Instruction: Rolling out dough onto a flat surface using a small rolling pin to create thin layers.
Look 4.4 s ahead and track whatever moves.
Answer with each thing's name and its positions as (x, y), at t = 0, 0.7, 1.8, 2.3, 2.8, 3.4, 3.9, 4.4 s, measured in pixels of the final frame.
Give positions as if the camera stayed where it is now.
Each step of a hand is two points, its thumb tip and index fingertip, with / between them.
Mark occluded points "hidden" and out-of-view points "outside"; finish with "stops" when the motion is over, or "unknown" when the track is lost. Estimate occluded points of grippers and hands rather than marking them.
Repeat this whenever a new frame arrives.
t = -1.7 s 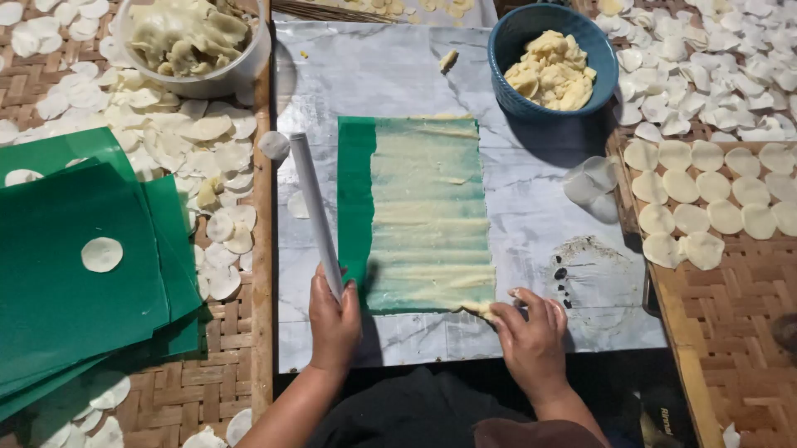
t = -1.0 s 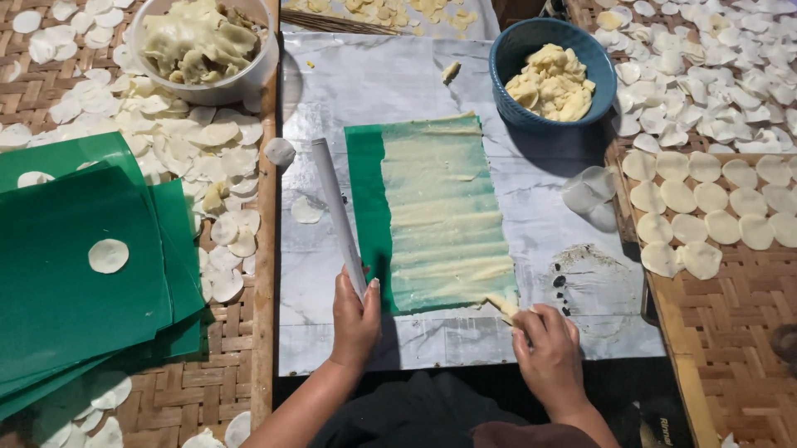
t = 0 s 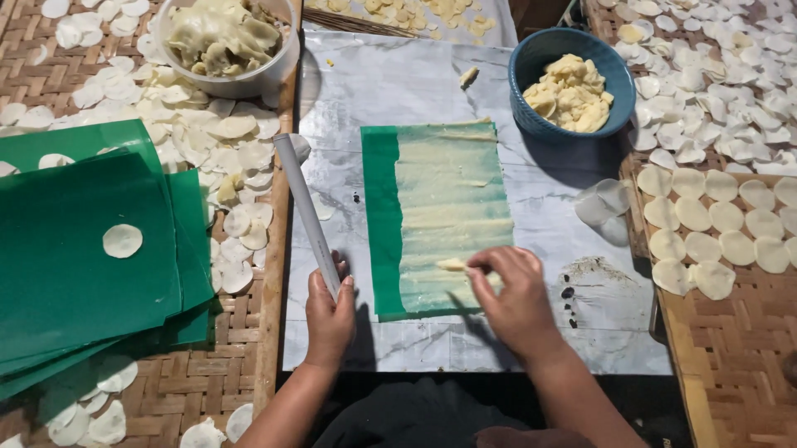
white rolling pin: (310, 221) (316, 221) (399, 253) (400, 262) (417, 246) (441, 230) (397, 251) (410, 252)
small strip of dough: (456, 265) (376, 256) (380, 247) stops
left hand: (353, 278)/(340, 266) (339, 283)/(328, 269) (357, 263)/(363, 239) (354, 276)/(339, 237) (328, 274)/(285, 249) (422, 322)/(412, 269) (345, 256)/(340, 230) (361, 247)/(343, 218)
right hand: (471, 272)/(469, 268) (378, 263)/(384, 261) (415, 248)/(417, 216) (414, 273)/(424, 231) (475, 278)/(462, 253) (488, 274)/(482, 242) (444, 264)/(426, 240) (420, 254)/(435, 218)

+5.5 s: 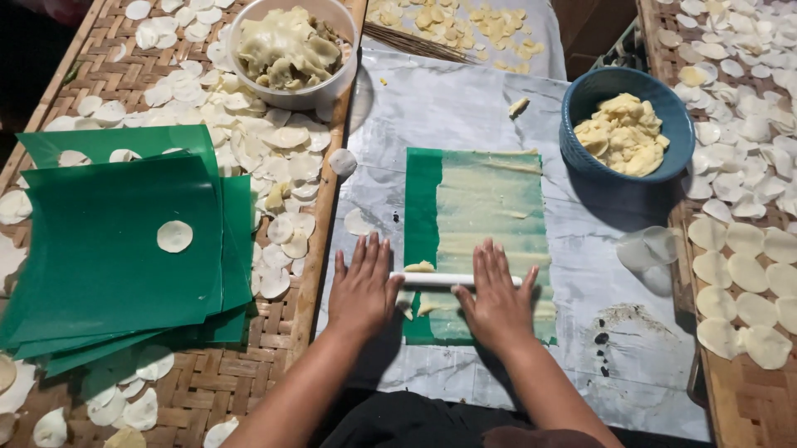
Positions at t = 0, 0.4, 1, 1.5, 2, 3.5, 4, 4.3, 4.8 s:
white rolling pin: (446, 280) (449, 292) (431, 287) (434, 277) (429, 299) (434, 346) (437, 297) (438, 274) (442, 259)
left hand: (399, 275)/(382, 242) (392, 309)/(382, 270) (417, 351)/(411, 310) (415, 327)/(432, 298) (396, 329)/(400, 302) (371, 344)/(382, 319) (401, 295)/(383, 260) (406, 242)/(383, 212) (407, 233)/(388, 205)
right hand: (458, 282)/(478, 246) (468, 313)/(476, 275) (481, 306)/(479, 299) (483, 306)/(484, 295) (473, 316)/(471, 294) (469, 374)/(458, 337) (462, 301)/(472, 267) (458, 254)/(474, 221) (455, 249)/(477, 217)

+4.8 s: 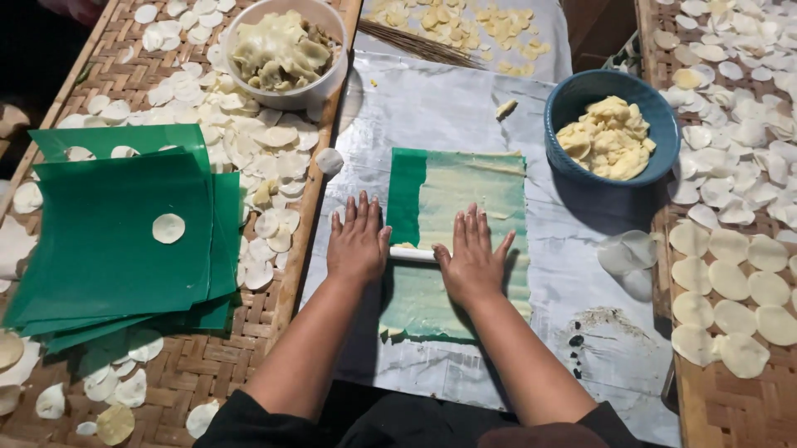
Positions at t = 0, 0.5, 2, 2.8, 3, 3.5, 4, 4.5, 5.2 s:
white rolling pin: (423, 255) (427, 250) (440, 212) (431, 234) (431, 240) (434, 237) (425, 223) (422, 230) (422, 234)
small dough scrap: (506, 108) (506, 108) (506, 108) (403, 207) (395, 210) (394, 202) stops
left hand: (389, 228)/(374, 200) (394, 210)/(380, 181) (401, 175)/(381, 152) (386, 228)/(372, 197) (384, 238)/(372, 204) (381, 222)/(377, 190) (375, 216)/(372, 186) (372, 232)/(363, 196) (374, 237)/(371, 212)
right hand: (435, 246)/(460, 216) (445, 233)/(475, 209) (495, 142)/(496, 128) (408, 216)/(408, 205) (403, 221)/(401, 201) (437, 248)/(435, 232) (425, 242)/(419, 210) (416, 259)/(430, 217) (447, 247)/(435, 229)

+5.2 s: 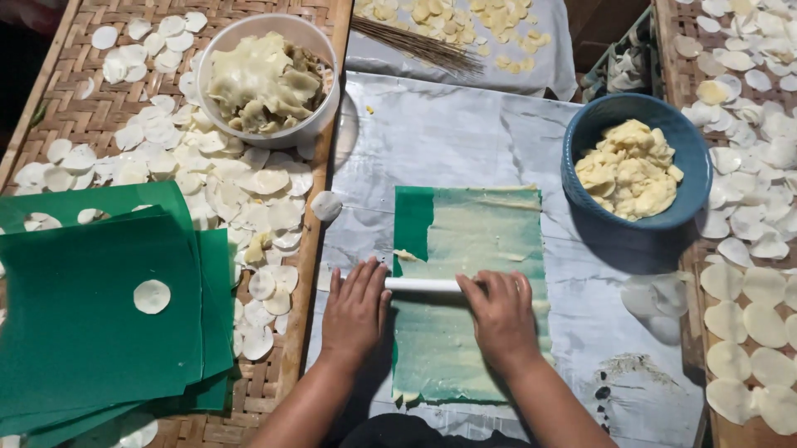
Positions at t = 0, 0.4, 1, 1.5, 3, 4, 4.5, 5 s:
white rolling pin: (442, 286) (442, 266) (443, 291) (446, 322) (475, 341) (481, 403) (452, 277) (445, 236)
left hand: (391, 292)/(385, 264) (402, 236)/(385, 204) (388, 278)/(369, 240) (393, 304)/(371, 266) (464, 323)/(451, 281) (424, 402)/(424, 371) (406, 276)/(394, 248) (415, 191)/(395, 161)
right hand: (469, 298)/(456, 279) (443, 256)/(462, 221) (456, 292)/(463, 258) (460, 315)/(471, 277) (518, 342)/(525, 305) (544, 422)/(538, 401) (478, 294)/(480, 263) (452, 213)/(474, 185)

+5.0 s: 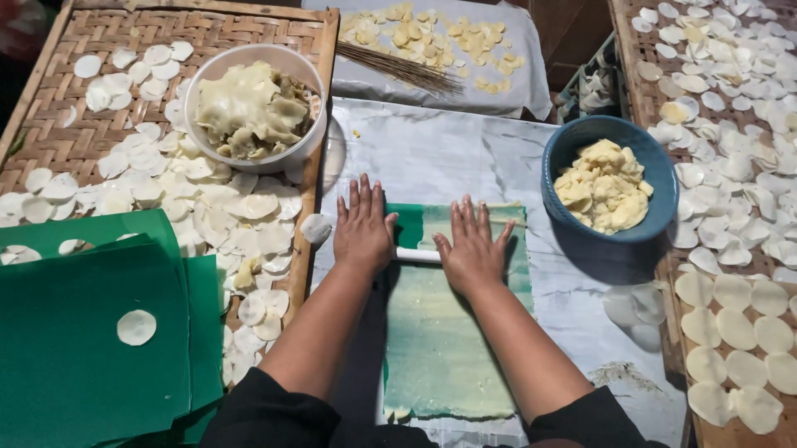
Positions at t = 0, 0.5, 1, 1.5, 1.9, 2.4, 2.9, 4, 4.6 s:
white rolling pin: (427, 256) (436, 287) (437, 306) stops
blue bowl of dough: (609, 180) (609, 180) (609, 180) (609, 180) (609, 180) (609, 180) (609, 180) (607, 190) (612, 202)
left hand: (396, 213)/(376, 184) (395, 271)/(373, 235) (382, 300)/(373, 263) (382, 302)/(379, 265) (382, 301)/(378, 265) (380, 302)/(377, 266) (379, 303)/(377, 268) stops
right hand: (434, 234)/(454, 205) (449, 299)/(454, 273) (598, 233)/(599, 234) (621, 216)/(647, 208) (624, 213)/(637, 207) (607, 173)/(612, 158) (558, 165)/(561, 174) (595, 166)/(602, 160) (635, 185)/(634, 173)

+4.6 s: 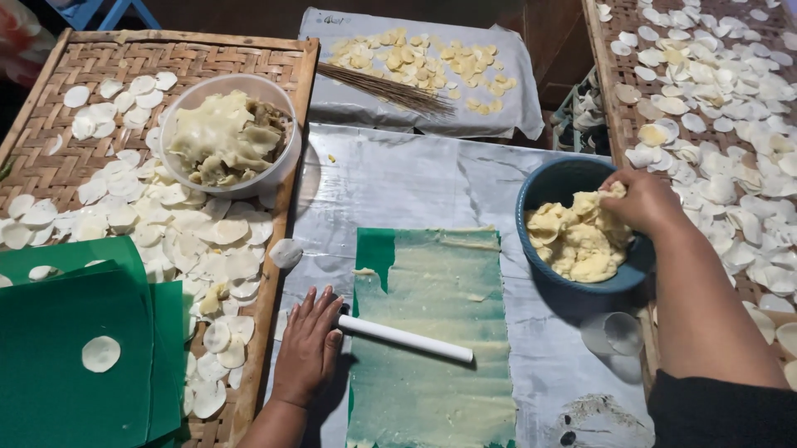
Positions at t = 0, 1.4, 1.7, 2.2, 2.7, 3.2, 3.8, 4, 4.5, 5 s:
white rolling pin: (402, 337) (376, 332) (376, 332) (376, 332) (376, 332) (376, 332) (376, 332) (375, 332) (399, 318) (389, 293)
blue bowl of dough: (587, 224) (589, 262) (593, 263) (597, 255) (596, 253) stops
lump of yellow dough: hidden hidden (610, 268) (657, 233) (674, 246) (470, 310) (377, 280) stops
left hand: (339, 331)/(341, 299) (554, 300)/(551, 285) (551, 297)/(539, 287) (552, 300)/(548, 292) (552, 301)/(551, 292) (443, 287)/(438, 259) (334, 281)/(328, 255) (397, 273)/(394, 240) (367, 236)/(355, 198) (355, 254)/(334, 220)
right hand: (608, 207)/(608, 194) (595, 277)/(603, 264) (599, 280)/(616, 283) (653, 242)/(660, 221) (671, 262)/(677, 234) (473, 330)/(460, 278) (388, 298)/(371, 249) (419, 330)/(416, 318) (438, 335)/(437, 322) (414, 293)/(431, 254)

